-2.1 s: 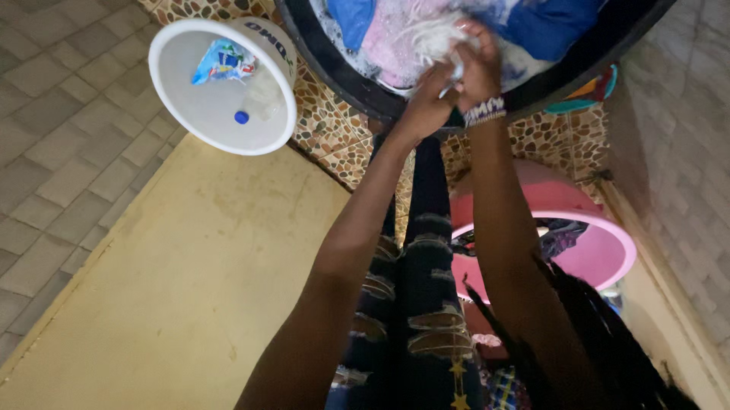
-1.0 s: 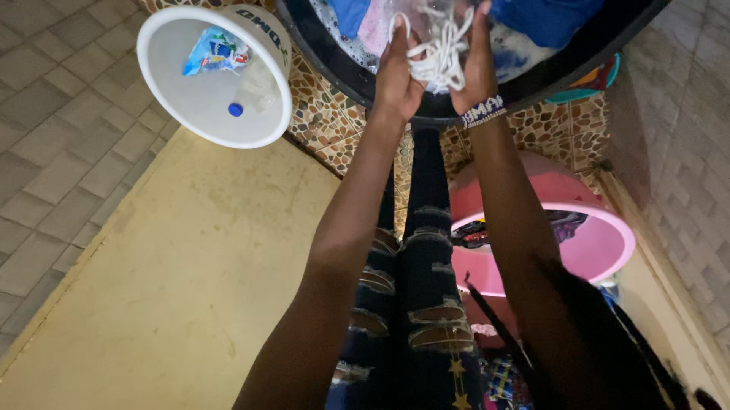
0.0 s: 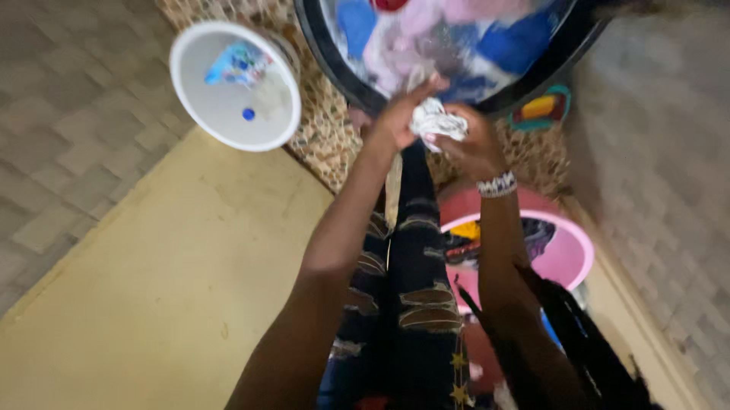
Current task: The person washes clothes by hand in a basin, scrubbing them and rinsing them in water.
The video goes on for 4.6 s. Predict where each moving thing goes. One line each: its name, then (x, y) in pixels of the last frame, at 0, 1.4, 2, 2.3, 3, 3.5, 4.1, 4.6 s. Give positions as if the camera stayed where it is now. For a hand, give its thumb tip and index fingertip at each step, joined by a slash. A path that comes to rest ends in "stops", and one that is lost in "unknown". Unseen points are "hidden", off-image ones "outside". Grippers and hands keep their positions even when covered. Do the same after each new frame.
bundle of white cords: (437, 121) (640, 201) outside outside outside outside outside (718, 181)
left hand: (433, 76)/(445, 78) (703, 258)/(720, 241) outside outside outside outside outside/(696, 261) (728, 237)/(694, 200)
right hand: (432, 137)/(433, 113) outside unknown

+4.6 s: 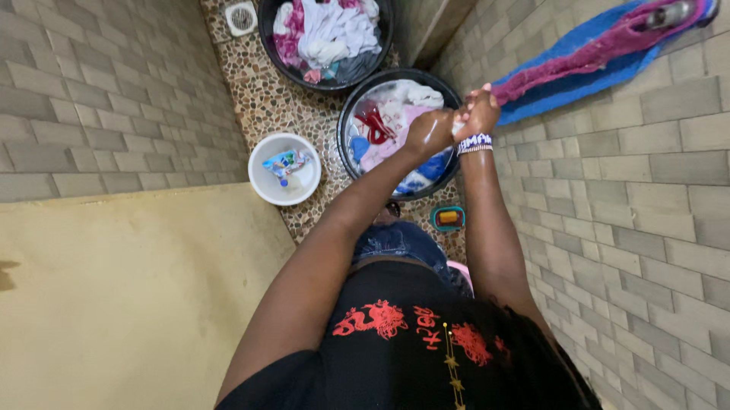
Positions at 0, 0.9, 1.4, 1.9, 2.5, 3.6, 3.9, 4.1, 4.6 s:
bundle of white cords: (460, 123) (416, 141) (299, 31) hidden hidden hidden hidden hidden hidden
pale lilac-pink garment: (396, 137) (396, 137) (396, 137) (396, 137) (396, 137) (381, 150) (391, 148) (390, 141) (400, 146)
left hand: (459, 127)/(452, 121) (410, 133)/(410, 127) (361, 93)/(345, 94) (374, 166)/(368, 162) (366, 153)/(357, 142) (365, 146)/(358, 134) (370, 158)/(360, 149) stops
right hand: (489, 85)/(476, 94) (424, 114)/(420, 117) (375, 91)/(371, 91) (389, 159)/(386, 157) (387, 168)/(386, 167) (394, 161)/(393, 159) (416, 155)/(417, 147) (415, 153)/(421, 144) (389, 153)/(395, 145)

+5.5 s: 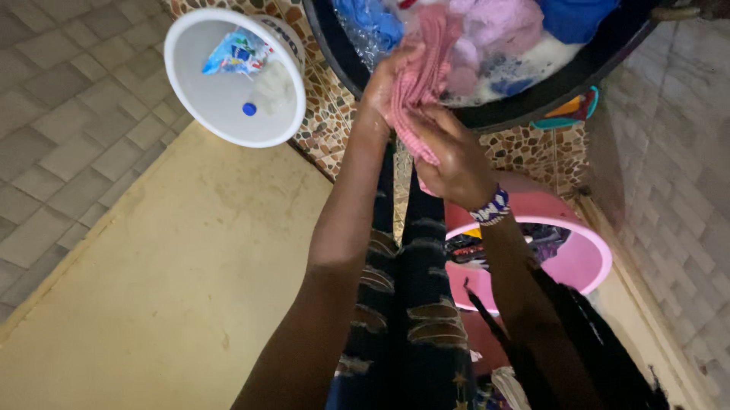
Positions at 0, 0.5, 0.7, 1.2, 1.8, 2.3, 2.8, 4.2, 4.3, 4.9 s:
salmon-pink ribbed garment: (419, 85) (437, 71) (454, 69) (458, 39) (479, 34) (443, 57) (421, 88) (446, 74) (459, 100) outside
left hand: (417, 43)/(430, 41) (425, 33)/(429, 18) (446, 47)/(455, 35) (405, 51)/(398, 10) (413, 44)/(412, 40) (442, 43)/(455, 40) (407, 21)/(423, 20) (433, 105)/(427, 79) (444, 124)/(427, 91) outside
right hand: (422, 151)/(407, 108) (461, 46)/(456, 68) (484, 40)/(471, 16) (497, 53)/(524, 30) (464, 26)/(466, 32) (467, 40)/(477, 37) (422, 120)/(428, 78) (442, 79)/(464, 61) (457, 96)/(468, 84) unknown

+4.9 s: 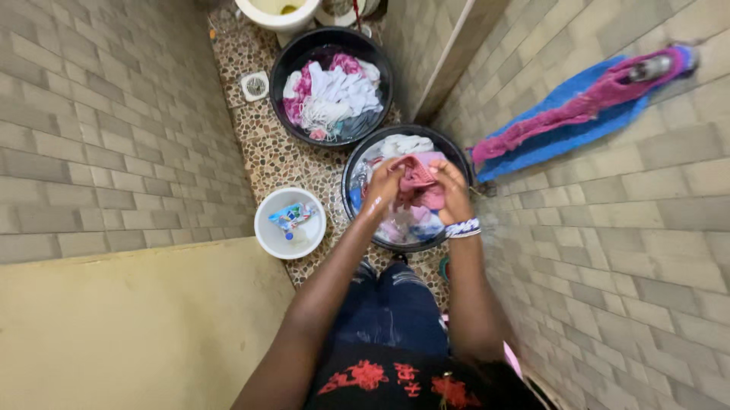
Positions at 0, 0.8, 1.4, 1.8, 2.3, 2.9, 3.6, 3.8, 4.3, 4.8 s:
salmon-pink ribbed garment: (420, 184) (444, 174) (428, 185) (446, 184) (439, 185) (440, 186) (442, 187) (434, 186) stops
left hand: (403, 170)/(410, 164) (424, 152)/(432, 155) (430, 176)/(433, 155) (424, 171)/(432, 164) (427, 171)/(436, 159) (428, 176)/(428, 178) (432, 175)/(438, 169) (424, 174)/(427, 164) (430, 177)/(439, 175) (430, 186)/(433, 175)
right hand: (437, 169)/(432, 165) (478, 168)/(486, 169) (445, 174)/(436, 160) (462, 170)/(469, 159) (455, 172)/(447, 161) (452, 164)/(446, 155) (454, 184)/(452, 165) (451, 182)/(442, 168) (449, 177)/(454, 165) (449, 185)/(445, 168)

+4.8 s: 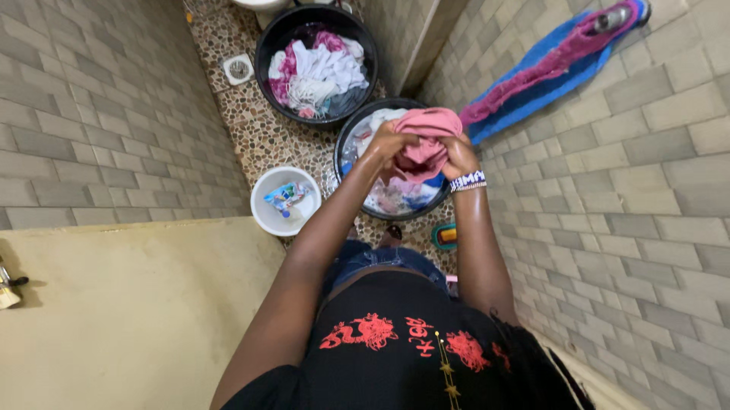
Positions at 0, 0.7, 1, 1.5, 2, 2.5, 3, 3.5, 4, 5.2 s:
salmon-pink ribbed garment: (424, 141) (426, 149) (418, 147) (424, 147) (419, 147) (423, 151) (420, 155) (424, 145) (420, 121) (428, 126)
left hand: (419, 139)/(420, 128) (424, 146)/(430, 130) (409, 137)/(411, 127) (413, 133)/(421, 127) (405, 142)/(403, 132) (414, 142)/(420, 137) (406, 145)/(411, 137) (419, 138)/(425, 119) (420, 123)/(423, 94) (410, 104)/(408, 93)
right hand: (437, 137)/(433, 120) (436, 145)/(435, 129) (430, 144)/(424, 129) (426, 146)/(438, 119) (431, 147)/(428, 129) (441, 140)/(447, 127) (429, 150)/(439, 129) (439, 140)/(446, 122) (441, 120)/(440, 122) (511, 106)/(521, 114)

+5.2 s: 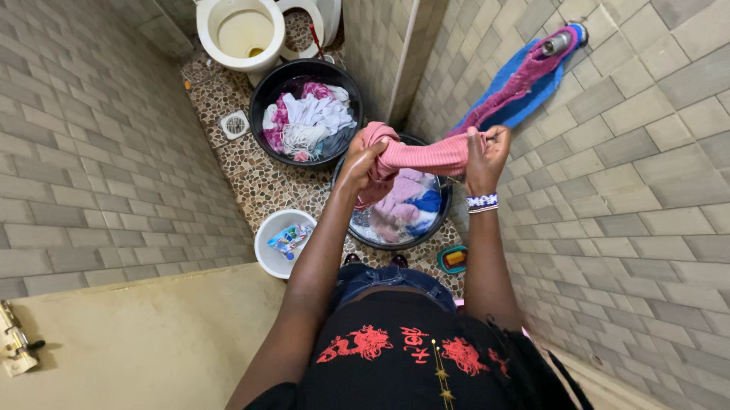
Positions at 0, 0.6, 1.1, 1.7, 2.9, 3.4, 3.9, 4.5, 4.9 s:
salmon-pink ribbed garment: (405, 157) (411, 157) (384, 167) (406, 162) (401, 171) (408, 173) (402, 167) (388, 168) (403, 175)
left hand: (386, 139)/(384, 130) (388, 135)/(386, 125) (391, 132)/(389, 130) (353, 163)/(345, 150) (379, 172)/(381, 169) (395, 172)/(397, 168) (410, 163)/(409, 171) (374, 146)/(371, 146) (395, 163)/(385, 159)
right hand: (476, 130)/(487, 136) (480, 140)/(487, 138) (408, 152)/(407, 154) (462, 116)/(445, 121) (415, 150)/(407, 152) (432, 150)/(438, 160) (401, 177)/(400, 172) (411, 155)/(412, 154) (419, 150)/(424, 153)

